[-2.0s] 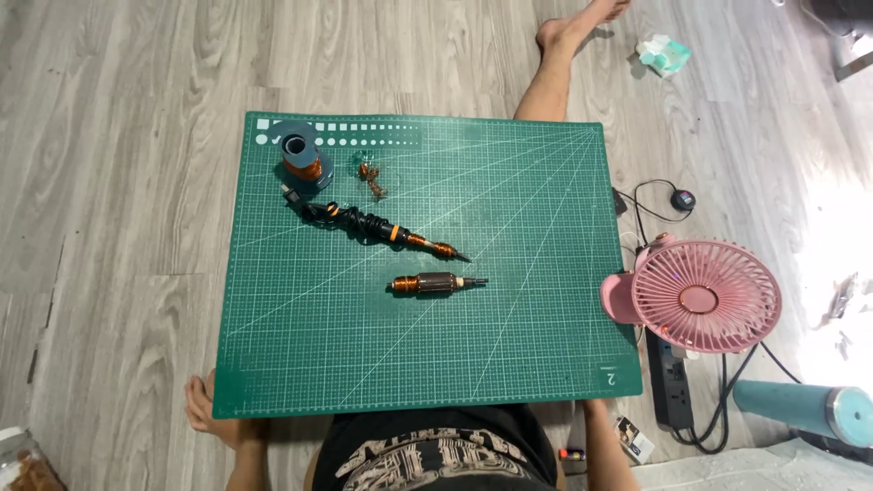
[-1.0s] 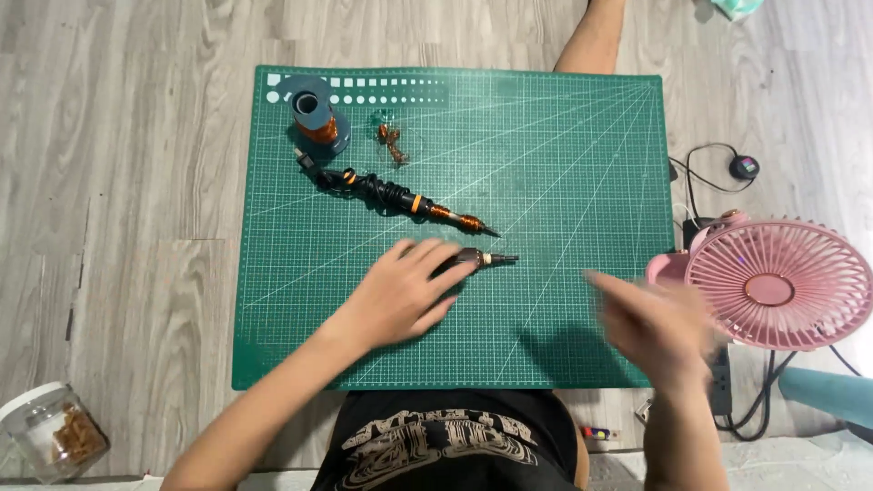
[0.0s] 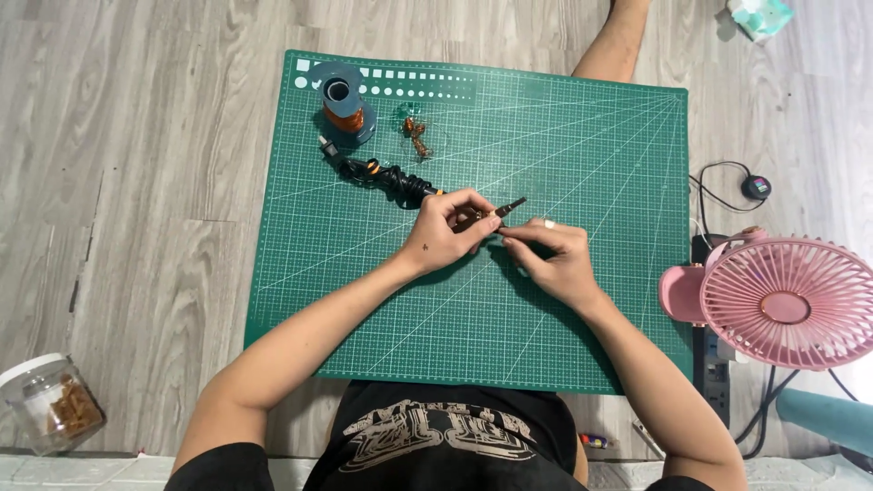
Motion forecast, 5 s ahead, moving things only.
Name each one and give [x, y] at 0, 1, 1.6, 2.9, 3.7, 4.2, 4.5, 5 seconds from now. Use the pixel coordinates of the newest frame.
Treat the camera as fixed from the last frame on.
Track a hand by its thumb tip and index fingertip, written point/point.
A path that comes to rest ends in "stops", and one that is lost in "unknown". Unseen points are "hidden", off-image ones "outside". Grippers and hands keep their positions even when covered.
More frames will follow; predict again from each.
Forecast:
motor armature with copper windings: [468, 222] [480, 213] [482, 234] [477, 233] [480, 234] [486, 253] [486, 252] [485, 246]
left hand: [493, 220]/[495, 215] [501, 209]/[495, 208] [500, 227]/[491, 231] [505, 239]/[504, 232] [505, 241]/[503, 234] [511, 260]/[505, 256] [511, 263]/[506, 258] [517, 252]/[513, 244]
right hand: [506, 241]/[502, 236] [516, 235]/[507, 233] [519, 223]/[509, 224] [528, 239]/[526, 233] [527, 262]/[524, 249] [535, 252]/[535, 248] [529, 254]/[534, 251] [534, 219]/[539, 220]

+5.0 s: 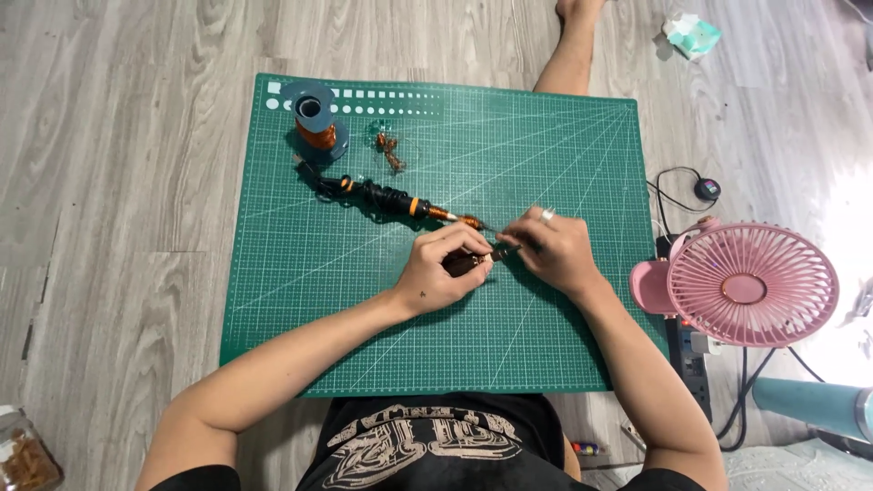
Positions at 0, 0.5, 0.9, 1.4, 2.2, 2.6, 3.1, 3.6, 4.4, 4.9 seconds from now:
motor armature with copper windings: [461, 263] [461, 256] [464, 256] [459, 248] [453, 247] [454, 246] [453, 246] [448, 237] [454, 244] [452, 245]
left hand: [492, 262]/[488, 256] [491, 257]/[485, 252] [489, 259]/[485, 252] [481, 244]/[481, 239] [480, 248]/[478, 240] [481, 249]/[480, 240] [480, 247]/[479, 238] [462, 227]/[464, 222] stops
right hand: [505, 232]/[510, 233] [500, 250]/[509, 249] [501, 257]/[511, 257] [497, 255]/[503, 255] [502, 238]/[506, 242] [501, 232]/[505, 232] [512, 237]/[506, 237] [522, 246]/[515, 245] [507, 265]/[513, 265] [514, 243]/[509, 235]

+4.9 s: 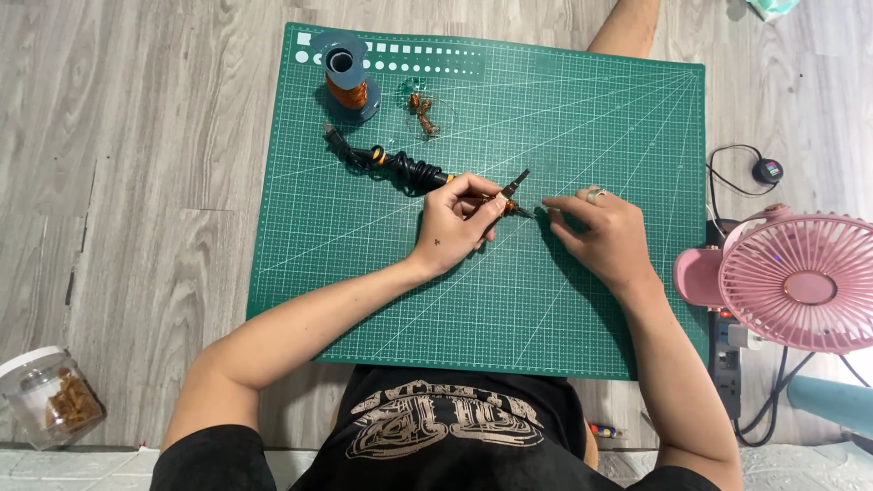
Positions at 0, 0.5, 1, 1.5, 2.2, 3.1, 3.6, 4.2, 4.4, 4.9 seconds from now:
motor armature with copper windings: [486, 213] [483, 207] [484, 207] [483, 207] [481, 207] [480, 206] [484, 209] [486, 213] [487, 211] [502, 232]
left hand: [501, 200]/[502, 192] [498, 194]/[501, 187] [495, 195]/[497, 188] [493, 191]/[494, 185] [494, 190]/[495, 186] [493, 189]/[495, 185] [500, 199]/[502, 192] [503, 206]/[505, 195] [505, 205]/[504, 195] [528, 238]/[525, 230]
right hand: [553, 214]/[549, 205] [547, 236]/[545, 229] [586, 194]/[581, 198] [607, 207]/[599, 185] [545, 209]/[537, 200] [608, 193]/[595, 187] [545, 226]/[541, 220] [535, 219]/[527, 210] [530, 229]/[520, 224] [557, 220]/[531, 223]

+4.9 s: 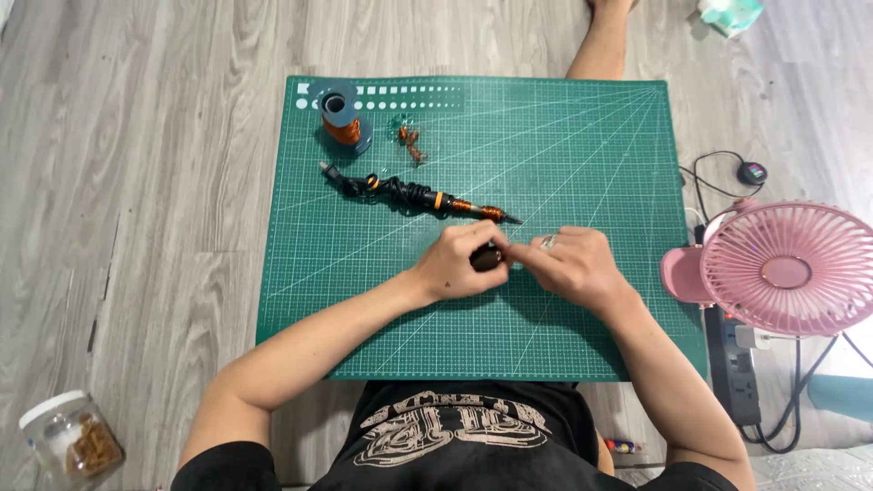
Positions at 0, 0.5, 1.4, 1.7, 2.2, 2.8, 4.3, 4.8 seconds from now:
left hand: [508, 260]/[505, 252] [510, 262]/[510, 251] [494, 262]/[511, 240] [495, 265]/[513, 234] [498, 252]/[512, 237] [497, 246]/[509, 234] [496, 251]/[512, 230] [502, 241]/[516, 227]
right hand: [528, 239]/[506, 245] [523, 239]/[524, 236] [522, 234]/[529, 245] [523, 238]/[528, 243] [525, 229]/[527, 225] [521, 233]/[519, 239] [528, 225]/[529, 221] [528, 216]/[528, 210]

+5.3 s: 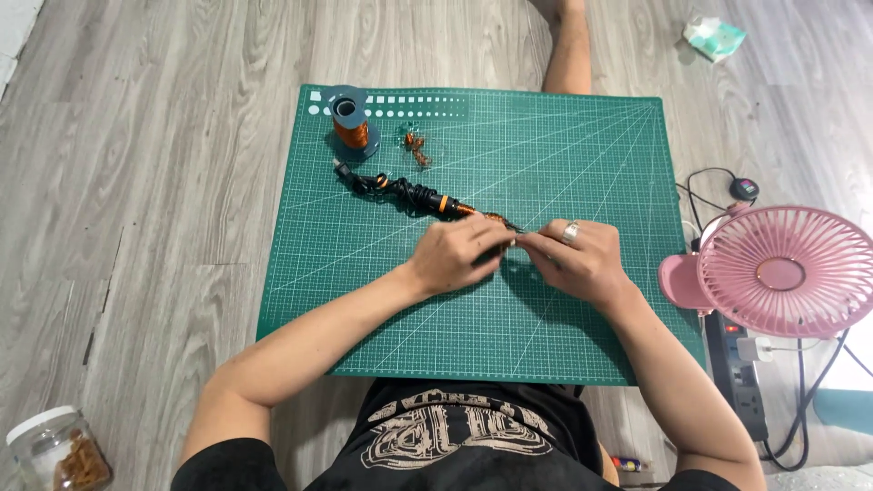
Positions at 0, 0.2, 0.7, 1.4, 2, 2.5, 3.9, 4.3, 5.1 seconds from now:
motor armature with copper windings: [488, 250] [493, 260] [490, 255] [475, 244] [488, 256] [481, 255] [496, 229] [474, 227] [474, 229]
left hand: [502, 248]/[509, 234] [506, 262]/[513, 243] [507, 256]/[517, 241] [495, 244]/[495, 227] [498, 259]/[512, 247] [494, 258]/[508, 244] [516, 227]/[523, 212] [510, 230]/[507, 206] [505, 232]/[504, 209]
right hand: [528, 237]/[526, 243] [526, 240]/[527, 242] [526, 232]/[528, 224] [511, 234]/[507, 239] [515, 231]/[519, 231] [521, 112]/[549, 83] [534, 96]/[530, 75] [542, 193]/[513, 174] [532, 219]/[529, 215]

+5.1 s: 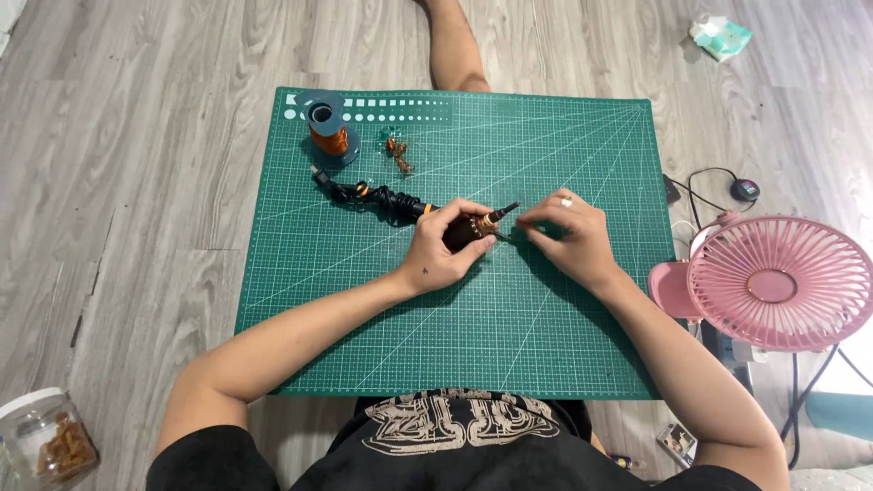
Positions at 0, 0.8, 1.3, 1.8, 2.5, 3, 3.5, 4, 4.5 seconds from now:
right hand: [522, 222]/[519, 219] [518, 241]/[510, 228] [523, 255]/[513, 231] [532, 229]/[540, 198] [520, 241]/[516, 231] [521, 231]/[515, 228] [527, 235]/[528, 235] [542, 229]/[554, 231] [524, 221]/[510, 226]

